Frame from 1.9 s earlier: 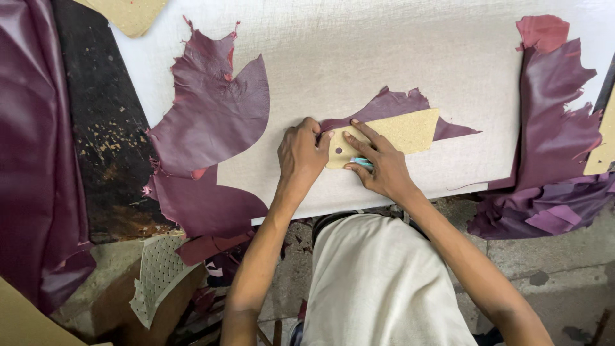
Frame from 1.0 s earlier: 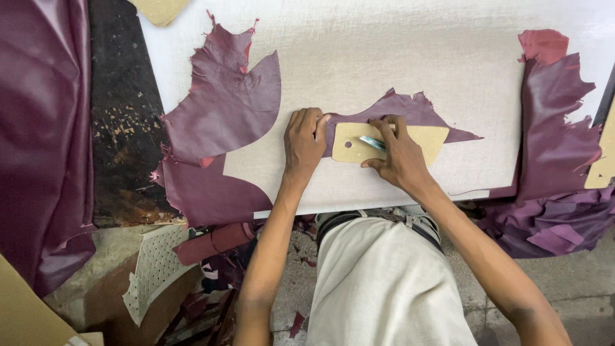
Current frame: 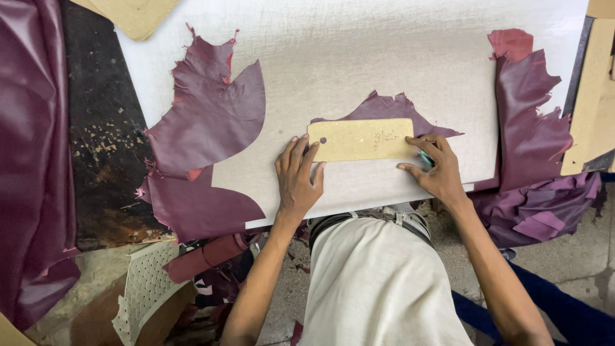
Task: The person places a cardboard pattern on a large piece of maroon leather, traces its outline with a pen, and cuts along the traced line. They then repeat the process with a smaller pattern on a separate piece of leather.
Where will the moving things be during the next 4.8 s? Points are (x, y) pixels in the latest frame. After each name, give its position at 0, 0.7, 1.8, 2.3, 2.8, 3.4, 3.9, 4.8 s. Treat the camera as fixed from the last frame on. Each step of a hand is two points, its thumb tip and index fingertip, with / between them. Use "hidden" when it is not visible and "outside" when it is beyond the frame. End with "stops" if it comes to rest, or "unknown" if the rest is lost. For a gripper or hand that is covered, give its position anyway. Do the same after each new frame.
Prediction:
tan cardboard pattern with hole: (361, 139) (362, 135) (358, 134) (380, 143) (394, 137) (366, 132) (366, 134) (359, 137)
teal pen-like cutting knife: (426, 158) (433, 147) (437, 140) (345, 95) (335, 94) (339, 116) (371, 136) (425, 171)
small maroon leather piece with red underside: (382, 110) (379, 106) (383, 104) (344, 122) stops
left hand: (323, 166)/(316, 145) (315, 166)/(316, 160) (335, 170)/(332, 156) (398, 177)/(379, 141) (408, 176)/(390, 138) (410, 174)/(394, 139) (397, 175)/(382, 139) (367, 169)/(373, 136)
right hand: (401, 163)/(410, 139) (413, 149)/(418, 145) (421, 140)/(422, 138) (349, 142)/(322, 146) (350, 139)/(334, 144) (351, 121)/(340, 114) (410, 121)/(394, 104) (424, 166)/(425, 159)

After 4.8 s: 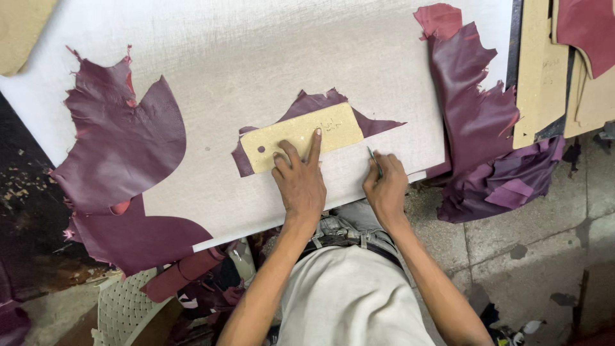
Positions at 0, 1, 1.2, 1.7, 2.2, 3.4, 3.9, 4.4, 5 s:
tan cardboard pattern with hole: (302, 136) (329, 163) (370, 133) hidden hidden hidden hidden hidden hidden
teal pen-like cutting knife: (375, 161) (409, 144) (427, 133) (548, 12) (393, 124) (261, 37) (380, 118) (372, 113) (523, 54)
small maroon leather piece with red underside: (312, 105) (371, 145) (416, 113) outside (462, 9) stops
large ragged maroon leather piece: (120, 149) (120, 149) (120, 149) (120, 149) (120, 149) (157, 115) (279, 138) (298, 135) (289, 134)
jagged maroon leather offcut: hidden (317, 96) (317, 96) (301, 124) (258, 138) hidden hidden hidden hidden
left hand: (316, 168)/(316, 132) (350, 168)/(362, 156) (392, 140)/(398, 130) (280, 135)/(279, 127) (255, 156)/(255, 147) (208, 217)/(202, 218) (266, 227)/(269, 224) (288, 152)/(265, 122) (360, 149)/(348, 116)
right hand: (373, 157)/(373, 149) (399, 144)/(389, 144) (412, 132)/(410, 141) (529, 5)/(526, 7) (377, 119)/(369, 127) (241, 49)/(251, 51) (361, 117)/(367, 120) (366, 118)/(373, 112) (515, 38)/(529, 33)

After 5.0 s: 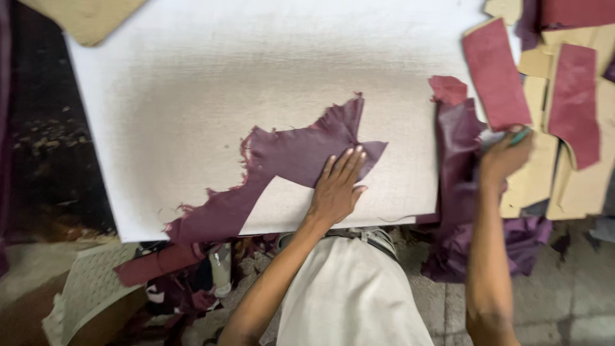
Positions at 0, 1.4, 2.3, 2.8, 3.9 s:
teal pen-like cutting knife: (520, 136) (375, 160) (300, 176) (291, 139) (379, 190)
large ragged maroon leather piece: (303, 154) (303, 143) (299, 138) (318, 136) (307, 134)
left hand: (362, 184)/(358, 153) (269, 143)/(265, 138) (265, 135)/(260, 138) (296, 186)/(292, 166) (270, 180)/(272, 168)
right hand: (514, 121)/(527, 120) (356, 164)/(365, 150) (290, 176)/(289, 156) (279, 146)/(286, 135) (354, 186)/(367, 174)

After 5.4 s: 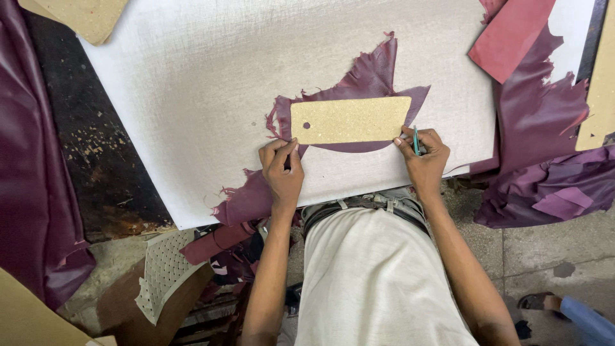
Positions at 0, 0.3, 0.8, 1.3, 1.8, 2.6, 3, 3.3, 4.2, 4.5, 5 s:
tan cardboard pattern with hole: (350, 120) (350, 119) (364, 128) (387, 125) (370, 120) (349, 123) (342, 125) (342, 124) (361, 116) (364, 116) (365, 120)
teal pen-like cutting knife: (416, 142) (420, 140) (347, 77) (328, 68) (332, 102) (428, 108) (407, 116) (391, 175) hidden hidden hidden
large ragged maroon leather piece: (342, 92) (341, 93) (285, 144) stops
left hand: (297, 149)/(296, 140) (301, 150)/(300, 139) (371, 170)/(358, 125) (381, 169)/(374, 124) (374, 169)/(359, 127) (356, 172)/(357, 124) (345, 175)/(352, 125) (345, 175)/(353, 126) (320, 124)/(348, 112) (313, 142)/(350, 112) (315, 137)/(353, 110)
right hand: (396, 140)/(402, 132) (403, 137)/(408, 128) (329, 129)/(296, 125) (330, 115)/(314, 119) (346, 108)/(330, 96) (435, 116)/(433, 106) (406, 118)/(409, 110) (392, 169)/(394, 161) (345, 167)/(333, 154) (326, 153)/(310, 140) (340, 157)/(323, 142)

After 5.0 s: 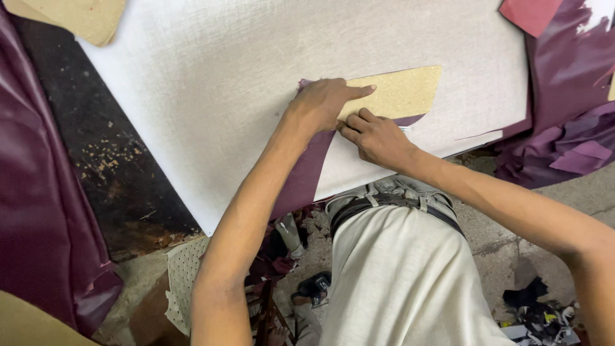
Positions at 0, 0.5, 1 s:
tan cardboard pattern with hole: (384, 96) (380, 101) (376, 121)
teal pen-like cutting knife: hidden (461, 101) (414, 71)
large ragged maroon leather piece: (312, 154) (312, 154) (345, 94)
left hand: (335, 121)/(373, 87) (368, 138)/(373, 106) (329, 124)/(305, 96)
right hand: (363, 138)/(344, 125) (464, 107)/(460, 95) (414, 79)/(420, 73)

